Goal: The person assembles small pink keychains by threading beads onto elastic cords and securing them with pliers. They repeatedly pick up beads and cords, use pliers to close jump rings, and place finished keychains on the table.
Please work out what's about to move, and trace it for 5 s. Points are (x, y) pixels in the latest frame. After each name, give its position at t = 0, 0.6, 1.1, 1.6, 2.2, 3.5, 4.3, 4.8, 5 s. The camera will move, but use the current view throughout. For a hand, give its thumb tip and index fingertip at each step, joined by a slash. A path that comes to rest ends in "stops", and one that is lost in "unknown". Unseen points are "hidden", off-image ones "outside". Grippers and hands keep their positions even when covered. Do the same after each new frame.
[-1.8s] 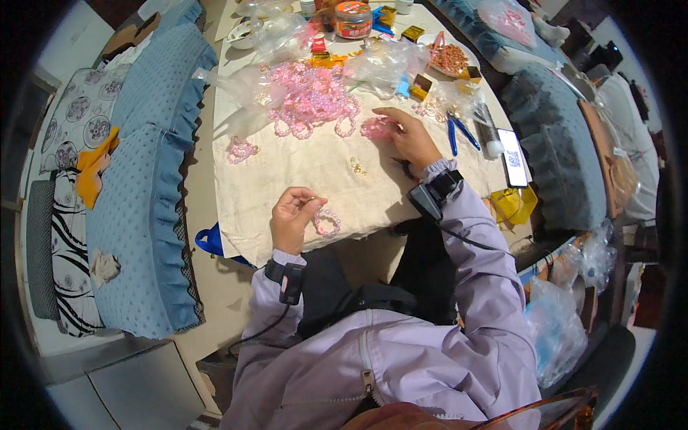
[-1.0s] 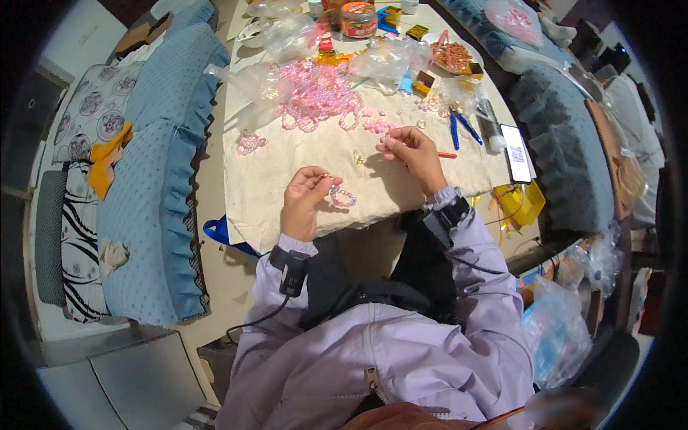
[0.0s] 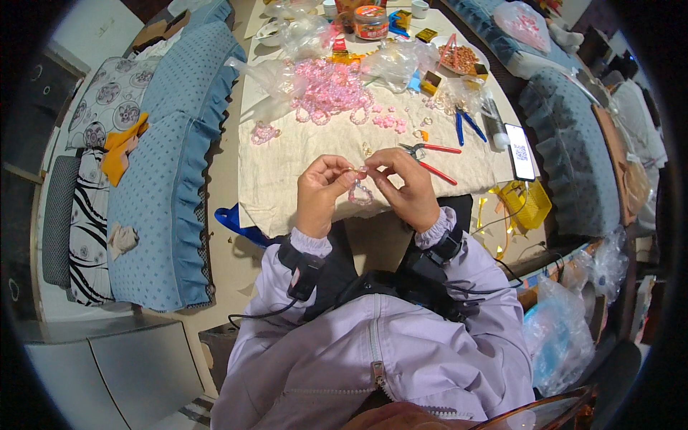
pink beaded loop keychain: (359, 191) (354, 187) (357, 190) (357, 191) (352, 184) (350, 189) (347, 213) (355, 203) (357, 202)
left hand: (353, 174)/(348, 167) (345, 168)/(340, 162) (350, 173)/(345, 167) (351, 175)/(346, 169) (348, 170)/(342, 166) (343, 163)/(353, 151) (356, 181)/(362, 182) (353, 176)/(359, 176) (356, 176)/(362, 176)
right hand: (375, 176)/(372, 164) (371, 175)/(370, 165) (368, 177)/(367, 164) (369, 178)/(368, 167) (365, 178)/(366, 171) (359, 174)/(364, 160) (363, 189)/(372, 182) (426, 172)/(436, 143) (432, 171)/(439, 146)

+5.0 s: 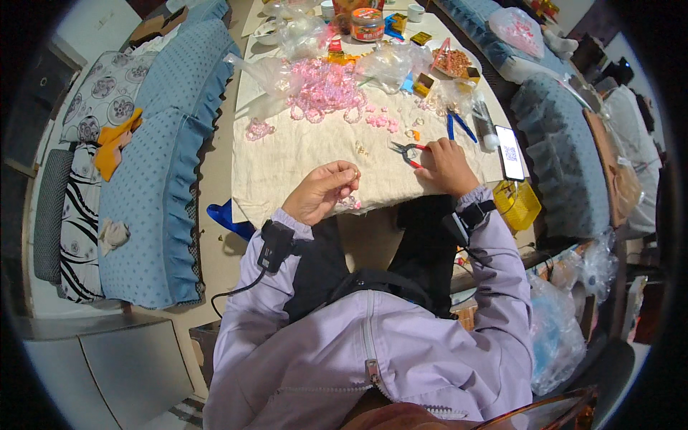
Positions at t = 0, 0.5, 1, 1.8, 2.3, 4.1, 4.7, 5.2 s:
pink beaded loop keychain: (349, 198) (349, 202) (348, 205) (347, 207) (346, 210) (340, 203) (334, 206) (334, 200)
red-handled pliers: (416, 155) (397, 173) (396, 187) (397, 186) (397, 188) (404, 192) stops
left hand: (349, 172)/(355, 173) (349, 177)/(356, 177) (352, 184)/(358, 179) (350, 185)/(359, 177) (352, 186)/(358, 180) (358, 195)/(357, 183) (359, 198)/(358, 191) (355, 191)/(357, 185)
right hand: (423, 171)/(430, 146) (410, 194)/(402, 153) (412, 205)/(399, 165) (412, 205)/(402, 163) (411, 207)/(402, 168) (419, 210)/(409, 170) stops

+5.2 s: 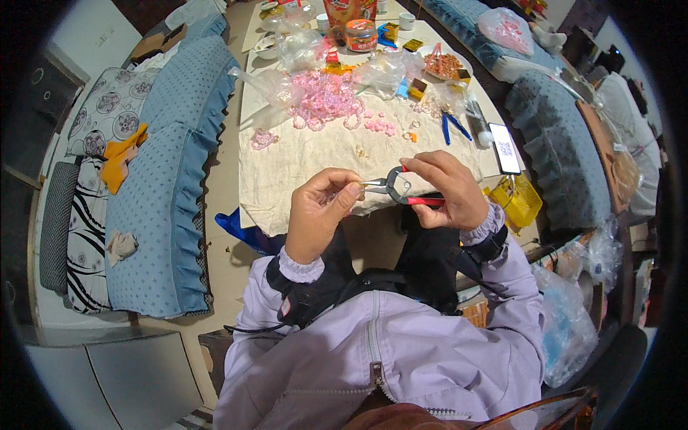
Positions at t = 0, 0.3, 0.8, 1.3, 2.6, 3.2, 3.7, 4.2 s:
pink beaded loop keychain: (338, 197) (339, 198) (345, 204) (342, 189) (365, 153) (372, 144) (370, 166) (365, 159)
red-handled pliers: (405, 186) (405, 186) (404, 175) (430, 161) (441, 162) stops
left hand: (357, 187)/(358, 182) (359, 190)/(360, 182) (353, 174)/(358, 173) (344, 164)/(354, 164) (364, 158)/(366, 139) (361, 147)/(362, 125) (353, 131)/(356, 122) (341, 122)/(346, 112)
right hand: (419, 206)/(407, 163) (419, 207)/(408, 165) (413, 191)/(406, 161) (412, 168)/(409, 150) (373, 129)/(382, 133) (372, 121)/(381, 129) (380, 119)/(375, 127) (371, 154)/(361, 134)

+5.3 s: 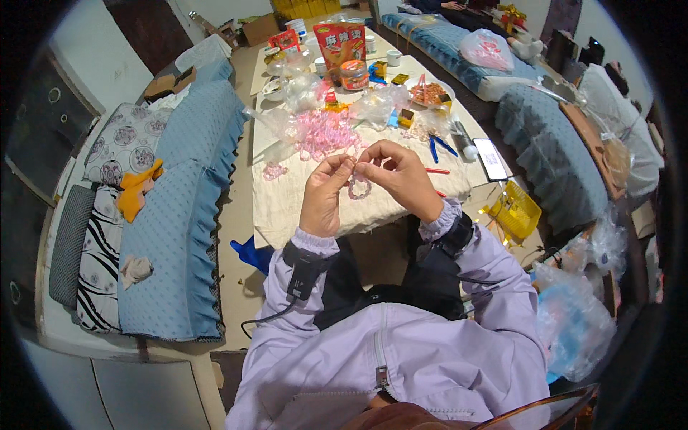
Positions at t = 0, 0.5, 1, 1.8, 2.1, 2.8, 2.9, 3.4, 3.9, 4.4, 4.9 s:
pink beaded loop keychain: (358, 183) (353, 198) (355, 199) (363, 211) (365, 211) (360, 222) (359, 222) (352, 209) stops
red-handled pliers: (432, 178) (432, 178) (432, 178) (432, 178) (432, 178) (432, 178) (432, 178) (421, 179) (395, 182) (384, 186) (384, 187)
left hand: (346, 163)/(349, 156) (355, 177)/(354, 171) (353, 175)/(360, 175) (358, 186)/(367, 183) (359, 184)/(367, 181) (364, 195)/(372, 194) (362, 193)/(367, 192) (350, 184)/(352, 180) stops
right hand: (361, 168)/(364, 167) (361, 173)/(362, 177) (366, 183)/(369, 171) (374, 178)/(372, 168) (370, 182)/(372, 177) (376, 196)/(375, 189) (386, 189)/(386, 179) (426, 192)/(432, 171) (405, 200)/(403, 172) (394, 205)/(390, 173) (396, 208)/(389, 178)

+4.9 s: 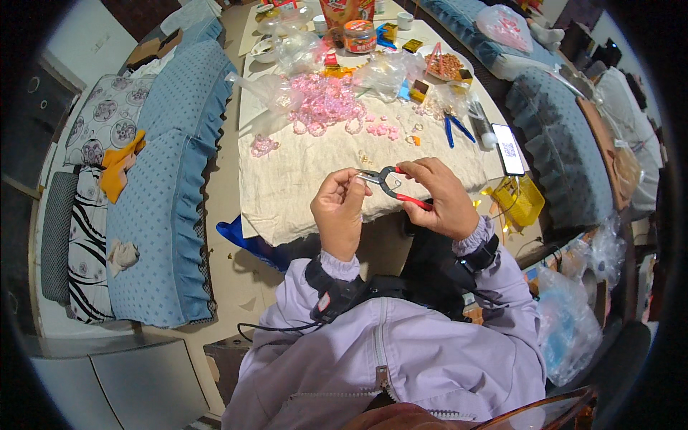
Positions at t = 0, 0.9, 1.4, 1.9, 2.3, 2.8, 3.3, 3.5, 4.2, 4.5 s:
pink beaded loop keychain: (358, 206) (363, 217) (364, 217) (364, 217) (363, 218) (367, 223) stops
red-handled pliers: (398, 183) (407, 188) (408, 188) (408, 187) (415, 185) (419, 191) (419, 195) stops
left hand: (358, 176)/(360, 171) (368, 181)/(373, 179) (369, 181)/(373, 180) (367, 178)/(373, 178) (361, 177)/(370, 183) (358, 179)/(370, 182) (361, 182)/(370, 187) stops
right hand: (409, 207)/(403, 169) (419, 209)/(412, 171) (419, 212)/(412, 174) (417, 210)/(410, 175) (423, 205)/(425, 164) (427, 208)/(430, 167) (430, 208)/(427, 171) stops

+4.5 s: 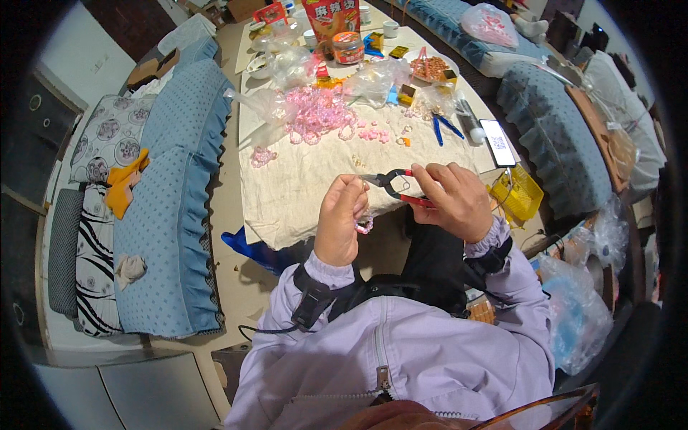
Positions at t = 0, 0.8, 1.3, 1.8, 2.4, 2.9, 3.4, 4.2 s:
pink beaded loop keychain: (363, 220) (360, 218) (351, 211) (337, 198) (336, 198) (338, 188) (354, 194) (352, 201)
red-handled pliers: (404, 185) (400, 184) (401, 178) (390, 189) (387, 192) (384, 185) (432, 150) (425, 149)
left hand: (357, 179)/(363, 185) (355, 178)/(363, 183) (349, 177)/(355, 177) (350, 183)/(346, 176) (348, 184)/(341, 178) (350, 174)/(346, 169) (350, 164)/(361, 165) (347, 164)/(361, 180)
right hand: (421, 201)/(416, 167) (418, 201)/(409, 162) (419, 196)/(411, 154) (403, 210)/(396, 167) (400, 214)/(394, 172) (395, 203)/(393, 170) (427, 160)/(436, 144) (368, 177)/(359, 169)

